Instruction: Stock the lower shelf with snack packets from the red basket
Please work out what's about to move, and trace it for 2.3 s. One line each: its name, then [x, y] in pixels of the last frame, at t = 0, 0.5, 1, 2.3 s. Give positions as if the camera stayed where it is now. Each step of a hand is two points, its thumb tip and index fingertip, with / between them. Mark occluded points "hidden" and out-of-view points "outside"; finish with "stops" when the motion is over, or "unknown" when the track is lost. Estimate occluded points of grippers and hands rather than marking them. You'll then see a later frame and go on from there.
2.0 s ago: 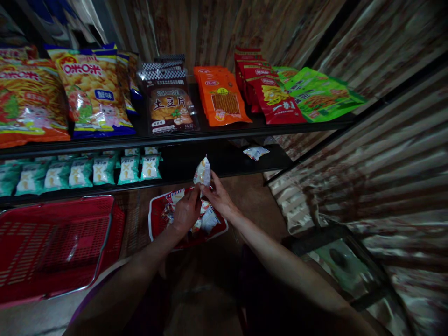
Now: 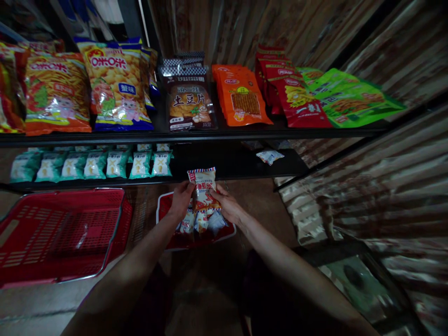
white and orange snack packet with striped edges: [203, 189] [194, 187] [193, 177] [189, 152]
left hand: [196, 182]/[197, 184] [192, 183]/[190, 181] [189, 172]/[187, 171] [183, 153]/[181, 147]
right hand: [208, 190]/[207, 187] [201, 190]/[202, 185] [195, 186]/[198, 177] [192, 156]/[194, 151]

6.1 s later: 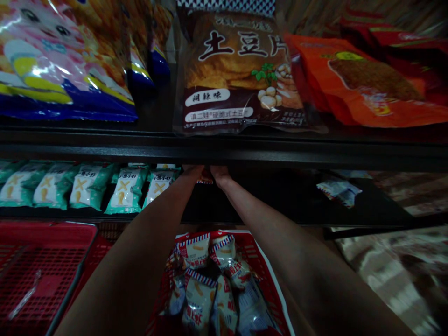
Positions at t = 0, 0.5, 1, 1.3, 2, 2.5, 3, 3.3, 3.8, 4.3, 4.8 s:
white and orange snack packet with striped edges: [194, 250] [194, 250] [194, 250] [197, 254] [203, 264] [216, 266] [221, 274] [215, 267] [229, 264] [234, 263] [233, 265]
left hand: [210, 152]/[206, 151] [209, 153]/[207, 149] [209, 172]/[214, 166] [205, 242]/[212, 236] [186, 269]/[190, 256] [199, 284]/[204, 264] [202, 295]/[193, 279] [184, 278]/[174, 278] [185, 251]/[189, 261] [189, 262]/[194, 270] [186, 273]/[194, 278]
right hand: [206, 157]/[205, 154] [207, 157]/[205, 152] [224, 166]/[219, 163] [222, 228]/[213, 216] [215, 270]/[208, 261] [238, 298]/[227, 282] outside/[266, 296] outside outside outside outside

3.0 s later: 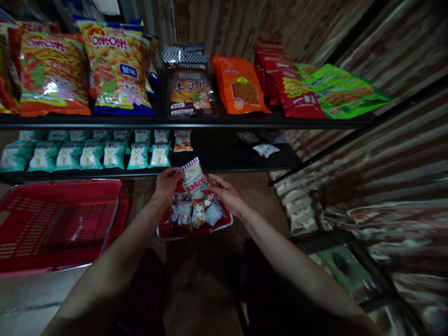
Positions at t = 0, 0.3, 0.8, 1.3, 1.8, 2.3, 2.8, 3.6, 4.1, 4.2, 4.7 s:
white and orange snack packet with striped edges: [194, 178] [191, 175] [197, 174] [198, 172] [198, 173] [196, 178] [197, 181] [198, 184] [205, 170] stops
left hand: [184, 172]/[181, 171] [178, 167]/[174, 168] [178, 161]/[179, 163] [179, 160]/[180, 162] [178, 158]/[180, 160] [184, 163]/[184, 161] [183, 163]/[182, 166] [185, 162]/[183, 165] [191, 161]/[194, 164] [196, 164]/[197, 165] [199, 169]/[196, 170]
right hand: [206, 186]/[207, 177] [204, 192]/[209, 189] [203, 189]/[208, 191] [206, 188]/[210, 189] [203, 187]/[207, 188] [206, 187]/[210, 189] [211, 184]/[214, 188] [214, 186]/[217, 192] [215, 182]/[220, 183] [215, 182]/[219, 184] [211, 185]/[214, 185]

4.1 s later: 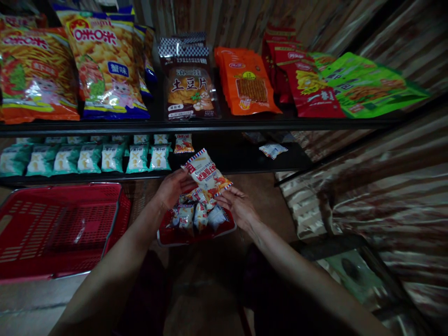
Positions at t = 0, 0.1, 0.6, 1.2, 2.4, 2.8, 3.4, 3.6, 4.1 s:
white and orange snack packet with striped edges: [206, 175] [207, 174] [205, 176] [206, 173] [206, 184] [207, 184] [210, 192] [212, 187] [215, 175]
left hand: [191, 168]/[194, 171] [196, 172]/[197, 172] [200, 177]/[196, 176] [202, 181]/[201, 175] unknown
right hand: [218, 190]/[222, 191] [217, 190]/[222, 192] [213, 193]/[216, 193] [213, 191]/[216, 193] [205, 195]/[210, 197] [205, 196]/[209, 197] [226, 177]/[227, 179] [229, 177]/[233, 180] [233, 175]/[238, 179]

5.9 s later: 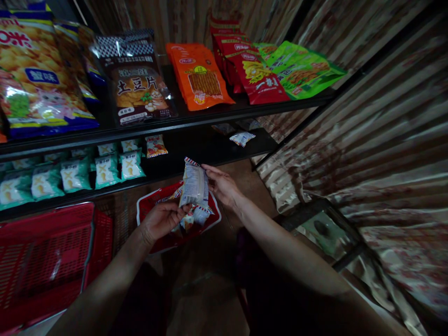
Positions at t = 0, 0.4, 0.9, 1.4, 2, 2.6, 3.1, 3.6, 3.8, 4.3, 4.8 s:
white and orange snack packet with striped edges: [195, 186] [196, 183] [198, 183] [200, 189] [201, 191] [201, 190] [177, 171] [179, 172] [181, 172] [176, 180] [170, 186]
left hand: [180, 211]/[188, 196] [181, 205]/[189, 196] [186, 200]/[183, 200] [191, 206]/[185, 205] [188, 206]/[184, 207] [190, 206]/[183, 208] [179, 195]/[173, 197] [186, 195]/[180, 197] [185, 194]/[182, 195] [158, 179]/[161, 182] [151, 183]/[149, 192]
right hand: [205, 173]/[202, 166] [207, 172]/[206, 165] [207, 172]/[207, 166] [208, 167]/[210, 167] [209, 170]/[211, 172] [210, 164]/[212, 168] [195, 182]/[199, 179] [197, 184]/[203, 181] [200, 184]/[203, 180] [197, 187]/[199, 182] [191, 191]/[193, 185]

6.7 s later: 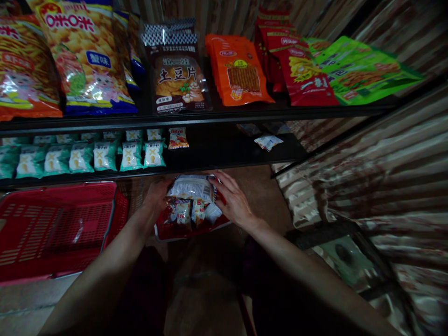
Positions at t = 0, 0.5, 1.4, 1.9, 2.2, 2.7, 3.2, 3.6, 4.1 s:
white and orange snack packet with striped edges: [191, 189] [193, 194] [204, 184] [203, 181] [201, 182] [201, 182] [196, 178] [191, 177] [185, 152]
left hand: [176, 185]/[176, 180] [181, 186]/[180, 183] [183, 181]/[181, 180] [197, 179]/[196, 178] [196, 179]/[195, 176] [196, 180]/[194, 178] [193, 177]/[191, 177] [188, 176]/[187, 171] [180, 153]/[176, 148]
right hand: [218, 197]/[207, 180] [215, 204]/[200, 188] [212, 190]/[210, 191] [211, 186]/[208, 189] [206, 192]/[207, 193] [205, 194]/[205, 195] [203, 193]/[207, 190] [198, 189]/[201, 186] [190, 162]/[190, 159]

